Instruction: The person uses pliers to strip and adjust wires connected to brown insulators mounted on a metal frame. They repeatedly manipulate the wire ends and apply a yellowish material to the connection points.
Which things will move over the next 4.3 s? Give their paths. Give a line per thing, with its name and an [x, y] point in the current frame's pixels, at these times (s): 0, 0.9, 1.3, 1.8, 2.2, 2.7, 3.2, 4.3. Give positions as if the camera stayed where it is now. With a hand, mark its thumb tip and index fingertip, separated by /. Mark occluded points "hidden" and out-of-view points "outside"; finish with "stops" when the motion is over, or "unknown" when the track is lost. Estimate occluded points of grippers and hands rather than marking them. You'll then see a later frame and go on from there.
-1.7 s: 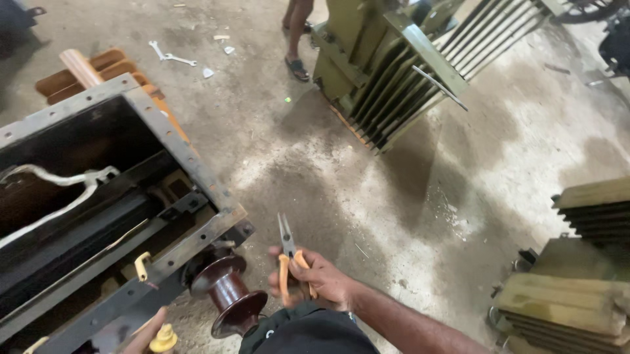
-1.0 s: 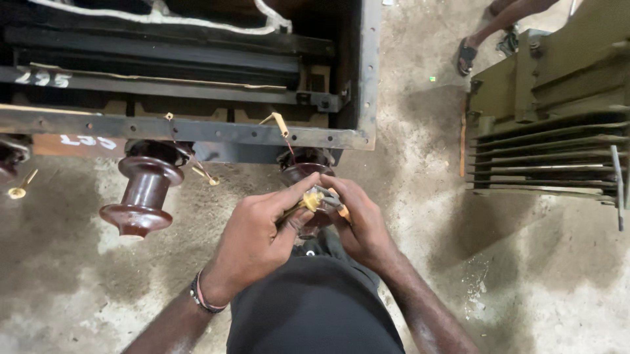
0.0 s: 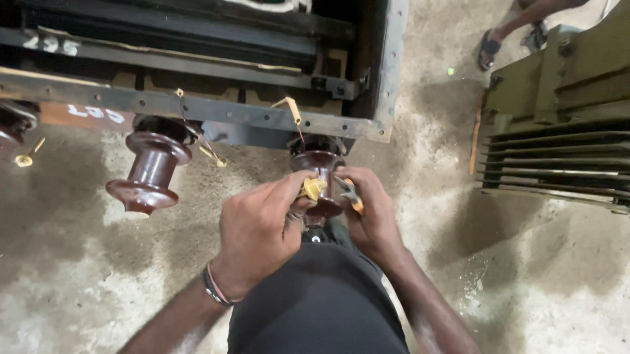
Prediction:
orange-handled needle-nose pliers: [350, 195] [334, 183] [339, 175] [336, 180] [406, 182] [434, 198] [314, 243] outside
brass terminal bolt with washer: [312, 188] [305, 193] [302, 179] [295, 176] [288, 218] [317, 210] [366, 224] hidden
left hand: [301, 203]/[313, 170] [304, 198]/[306, 208] [302, 195]/[306, 195] [296, 182]/[293, 182] [308, 208]/[303, 208] [322, 221]/[311, 208] [214, 277]/[217, 273] [53, 306]/[58, 306]
right hand: [344, 199]/[340, 174] [331, 176]/[333, 169] [329, 178]/[335, 165] [341, 197]/[346, 182] [392, 186]/[395, 186] [407, 194]/[408, 186] [303, 249]/[298, 236] outside

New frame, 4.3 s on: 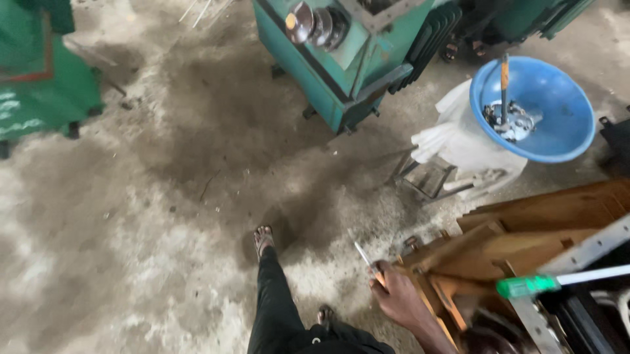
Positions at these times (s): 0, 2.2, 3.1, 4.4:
orange-handled needle-nose pliers: [374, 270] hidden [314, 19] [308, 14]
thin copper lead wire: hidden [353, 20] outside outside
left hand: [223, 342]/[216, 344] [326, 35]/[330, 44] outside/[341, 4] outside
right hand: [371, 279]/[373, 267] [310, 103]/[308, 114] [308, 12]/[323, 25] [304, 0]/[310, 15]

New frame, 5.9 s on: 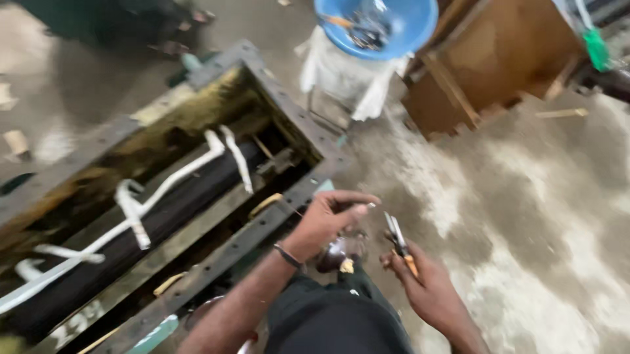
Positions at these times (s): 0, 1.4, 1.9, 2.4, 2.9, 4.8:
orange-handled needle-nose pliers: [403, 251] [383, 258] [387, 251] [379, 255] [379, 249] [392, 256]
left hand: [366, 214]/[376, 206] [369, 227]/[377, 224] [367, 225]/[374, 223] [363, 224]/[367, 223] [356, 216]/[368, 209] [365, 216]/[369, 210]
right hand: [397, 263]/[392, 246] [380, 264]/[369, 272] [381, 261]/[378, 258] [374, 260]/[364, 269] [373, 261]/[372, 250] [389, 273]/[391, 256]

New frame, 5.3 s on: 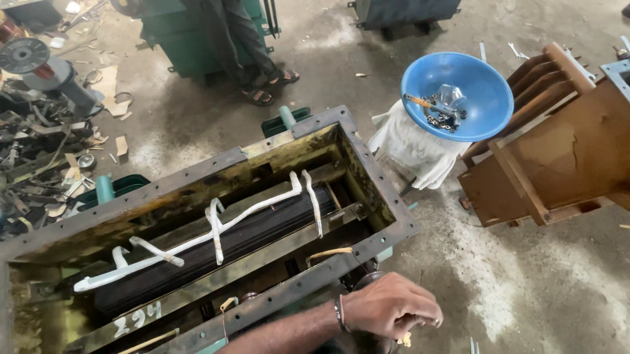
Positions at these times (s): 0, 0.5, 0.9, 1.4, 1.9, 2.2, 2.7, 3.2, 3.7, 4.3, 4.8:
orange-handled needle-nose pliers: [463, 349] outside outside outside outside outside outside outside outside outside outside
thin copper lead wire: [366, 271] [381, 267] [393, 264] [410, 260] stops
thin copper lead wire: [224, 329] [234, 321] [241, 314] [238, 321] [228, 327] [229, 318] [234, 312] [234, 312] [235, 312] [232, 312] [237, 308]
left hand: [420, 317]/[430, 322] [338, 287]/[346, 263] [238, 342]/[252, 320] outside/[283, 346] outside/[281, 349] [278, 347]/[284, 348] [282, 342]/[289, 340] [282, 341]/[289, 338] [275, 338]/[286, 336] [274, 336]/[286, 330] [269, 334]/[282, 333]

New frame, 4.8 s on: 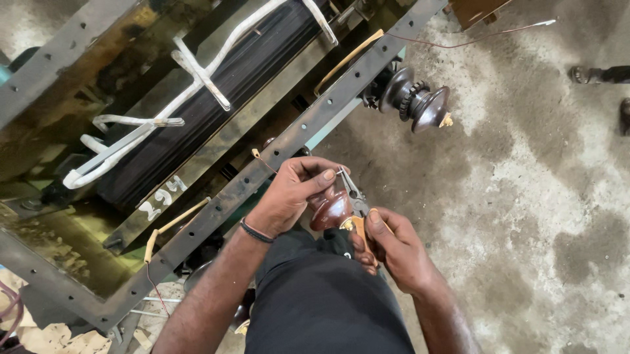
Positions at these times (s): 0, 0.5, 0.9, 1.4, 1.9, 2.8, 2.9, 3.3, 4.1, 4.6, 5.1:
left hand: [332, 174]/[342, 170] [335, 168]/[342, 165] [336, 171]/[341, 168] [336, 173]/[338, 173] [331, 164]/[337, 162] [334, 167]/[337, 164] [334, 167]/[338, 165] [338, 167]/[341, 165] [340, 173]/[346, 170] [319, 160]/[333, 149] [319, 166]/[333, 155]
right hand: [373, 212]/[358, 230] [371, 215]/[362, 219] [363, 210]/[376, 225] [372, 208]/[358, 223] [374, 216]/[369, 222] [372, 207]/[358, 225] [374, 206]/[358, 223] [369, 210]/[381, 221] [372, 212]/[367, 233] [367, 215]/[357, 226] [359, 215]/[352, 226]

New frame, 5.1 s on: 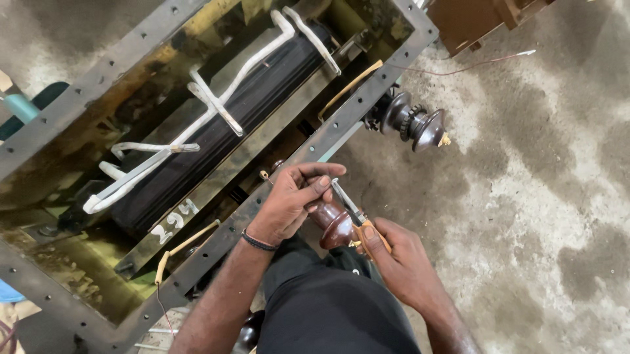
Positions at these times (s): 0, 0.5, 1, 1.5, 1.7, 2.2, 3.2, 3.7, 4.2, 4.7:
orange-handled needle-nose pliers: [359, 218] [362, 219] [375, 213] [377, 215] [380, 222] [368, 222] [292, 349] [348, 330] [396, 313] [290, 317]
thin copper lead wire: [272, 184] [273, 187] [268, 194] [255, 221] [288, 209] stops
thin copper lead wire: [164, 313] [164, 313] [164, 313] [164, 313] [164, 313] [164, 313] [185, 282] [191, 278] [196, 273] [201, 269]
left hand: [328, 181]/[340, 171] [336, 187]/[345, 184] [341, 187]/[345, 182] [311, 205]/[305, 195] [329, 260]/[318, 249] outside [247, 315]/[252, 310] unknown
right hand: [367, 226]/[361, 238] [365, 228]/[372, 241] [381, 226]/[377, 217] [373, 208]/[369, 207] [372, 211]/[364, 214] [370, 240]/[357, 237] [283, 353]/[287, 348] [353, 347]/[363, 341] [358, 289]/[365, 282] [281, 333]/[286, 320]

